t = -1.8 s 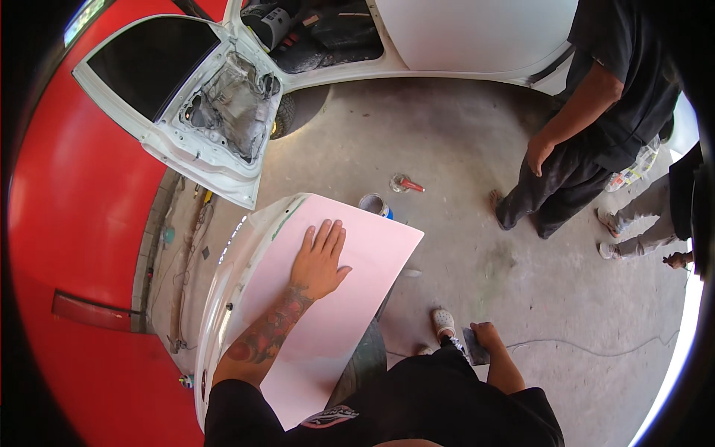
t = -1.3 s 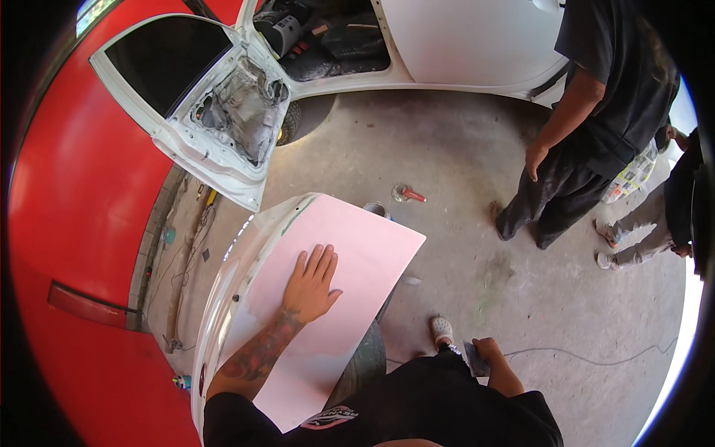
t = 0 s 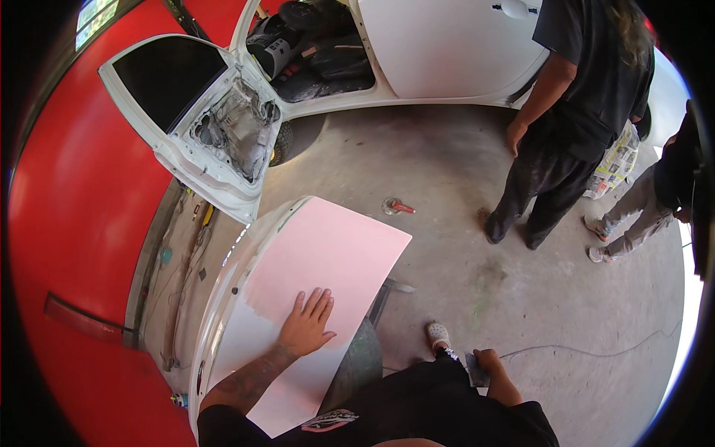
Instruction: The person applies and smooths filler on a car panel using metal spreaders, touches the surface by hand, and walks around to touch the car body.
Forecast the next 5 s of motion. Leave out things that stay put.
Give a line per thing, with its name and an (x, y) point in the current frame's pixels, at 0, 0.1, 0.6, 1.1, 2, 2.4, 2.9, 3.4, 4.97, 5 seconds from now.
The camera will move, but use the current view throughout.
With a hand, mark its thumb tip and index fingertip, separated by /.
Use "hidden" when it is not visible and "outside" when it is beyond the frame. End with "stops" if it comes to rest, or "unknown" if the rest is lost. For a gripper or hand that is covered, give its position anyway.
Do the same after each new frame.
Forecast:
large metal spreader: (477, 370) (478, 373) (479, 379) (478, 368) (472, 377) (471, 379) (478, 376) (471, 385) stops
left hand: (334, 334)/(331, 300) (344, 319)/(342, 284) (369, 252)/(363, 219) (354, 294)/(350, 261) (332, 345)/(326, 311) (354, 301)/(346, 268) (340, 333)/(329, 302) (331, 353)/(319, 320) unknown
right hand: (475, 356)/(475, 355) (476, 359)/(476, 358) (479, 365)/(480, 365) (477, 354)/(477, 353) (472, 363)/(473, 362) (471, 366)/(472, 364) (477, 364)/(478, 363) (473, 373)/(473, 371) (475, 374)/(478, 379) (475, 374)/(478, 379)

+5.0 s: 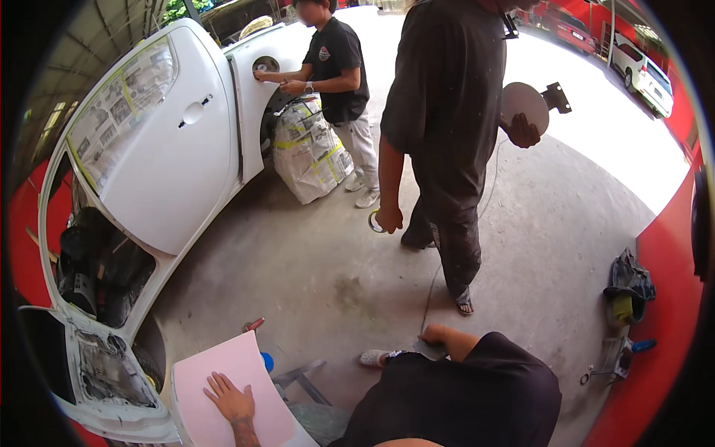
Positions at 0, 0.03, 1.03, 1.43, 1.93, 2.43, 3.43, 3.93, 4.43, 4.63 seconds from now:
large metal spreader: (430, 348) (430, 347) (420, 350) (420, 349) (430, 349) (446, 337) (440, 337) (432, 338) stops
right hand: (416, 338)/(426, 337) (416, 338)/(426, 337) (403, 343)/(412, 340) (401, 340)/(412, 339) (414, 340)/(424, 340) (426, 336)/(434, 335) (428, 335)/(427, 335) (414, 332)/(423, 333) stops

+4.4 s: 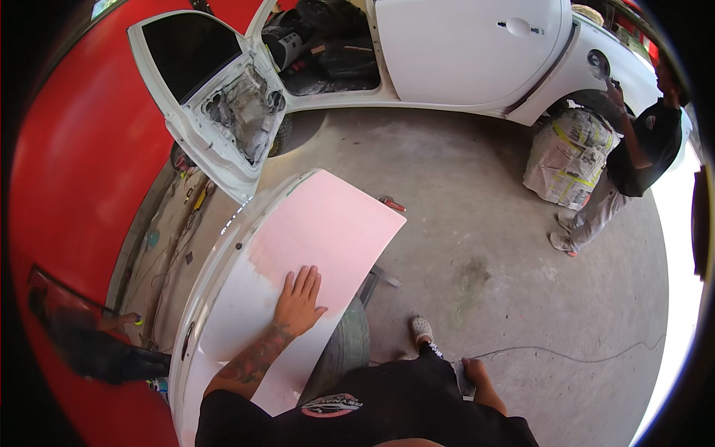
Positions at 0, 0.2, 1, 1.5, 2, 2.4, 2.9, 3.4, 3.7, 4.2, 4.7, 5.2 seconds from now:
left hand: (325, 309)/(317, 275) (325, 319)/(316, 285) (307, 162)/(295, 126) (304, 122)/(293, 90) (346, 230)/(340, 199) (346, 261)/(341, 228) (337, 305)/(332, 271) (334, 320)/(327, 285) (342, 270)/(333, 234) (335, 288)/(327, 254) (328, 308)/(320, 275) (323, 323)/(315, 289)
right hand: (461, 360)/(463, 365) (462, 360)/(465, 364) (469, 368)/(469, 371) (469, 373)/(467, 373) (461, 365)/(461, 368) (465, 366)/(465, 369) (461, 361)/(463, 364) (463, 367)/(463, 367) (461, 361)/(463, 363) (463, 362)/(466, 367) stops

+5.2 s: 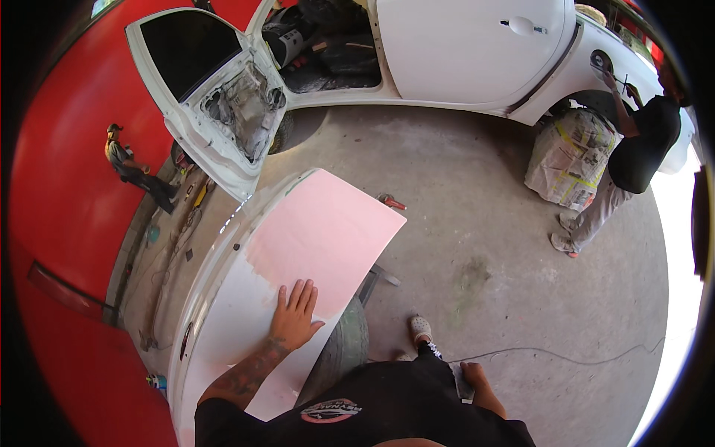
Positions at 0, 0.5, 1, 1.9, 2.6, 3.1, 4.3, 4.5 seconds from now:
large metal spreader: (461, 380) (461, 362) (369, 323) (341, 301) (412, 320) (479, 406) (416, 324) (378, 322)
small metal spreader: hidden hidden (399, 295) (370, 259) (439, 289) hidden (424, 345) (397, 348)
left hand: (322, 324)/(313, 289) (328, 298)/(319, 262) (325, 331)/(314, 296) unknown
right hand: (462, 368)/(461, 367) (453, 337)/(456, 345) (346, 290)/(358, 294) (311, 272)/(323, 274) (389, 295)/(399, 298) (475, 384)/(475, 396) (439, 301)/(429, 307) (395, 306)/(395, 307)

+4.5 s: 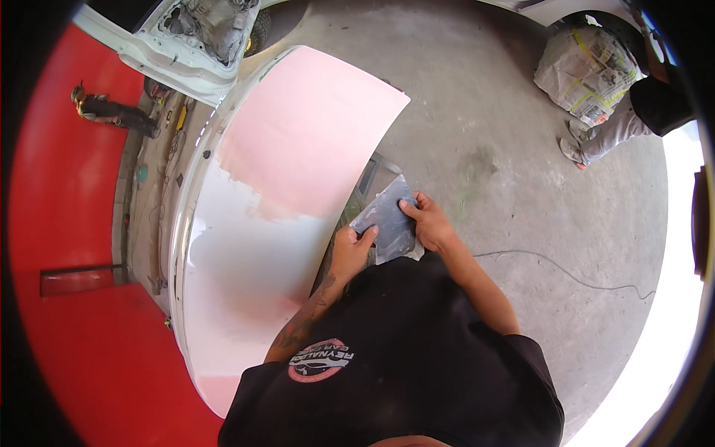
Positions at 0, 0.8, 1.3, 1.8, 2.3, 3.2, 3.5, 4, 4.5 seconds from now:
large metal spreader: (383, 218) (171, 176) (169, 177) (169, 178) (171, 178) (173, 174) (171, 173) (171, 176) (360, 188)
small metal spreader: (407, 248) (352, 204) (359, 202) (360, 206) (360, 199) (360, 188) (354, 187) (413, 176) (508, 244)
left hand: (379, 230)/(377, 225) (164, 201)/(173, 211) (161, 202)/(168, 204) (163, 206)/(166, 201) (162, 207)/(171, 205) (165, 198)/(175, 202) (164, 196)/(172, 199) (165, 195)/(176, 203) (336, 201)/(337, 199)
right hand: (402, 199)/(402, 199) (363, 191)/(362, 187) (367, 188)/(367, 182) (364, 192)/(364, 186) (366, 188)/(366, 182) (367, 179)/(366, 174) (361, 178)/(362, 173) (422, 171)/(424, 166) (516, 241)/(518, 239)

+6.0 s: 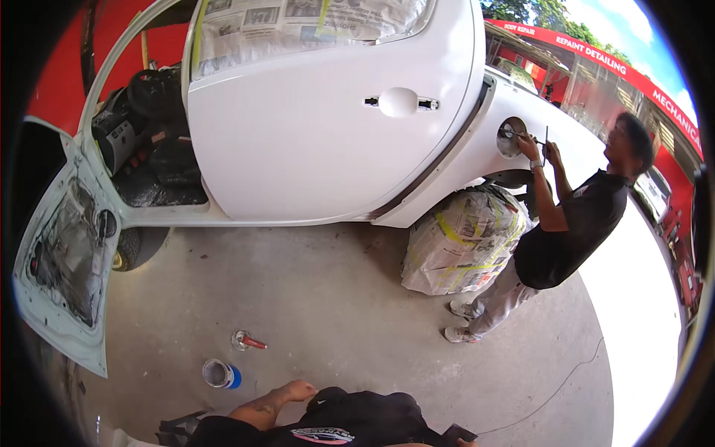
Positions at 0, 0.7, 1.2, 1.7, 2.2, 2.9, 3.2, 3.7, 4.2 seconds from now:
large metal spreader: (458, 436) (387, 289) (302, 319) (366, 273) (324, 272) (264, 268) (240, 266) (204, 252) (206, 277)
small metal spreader: hidden (405, 295) (324, 313) (376, 287) hidden hidden hidden (201, 267) hidden
left hand: (318, 392)/(312, 393) (313, 424)/(323, 425) (360, 416)/(362, 426) (201, 350)/(222, 354) (233, 316)/(242, 321) (163, 261)/(154, 264) (101, 166)/(87, 165) (118, 174)/(127, 154) (94, 129)/(87, 126)
right hand: (438, 421)/(443, 421) (387, 288)/(389, 283) (307, 313)/(309, 309) (366, 272)/(374, 271) (312, 305)/(317, 307) (251, 266)/(258, 268) (226, 264)/(233, 266) (203, 254)/(210, 254) (205, 275)/(212, 276)

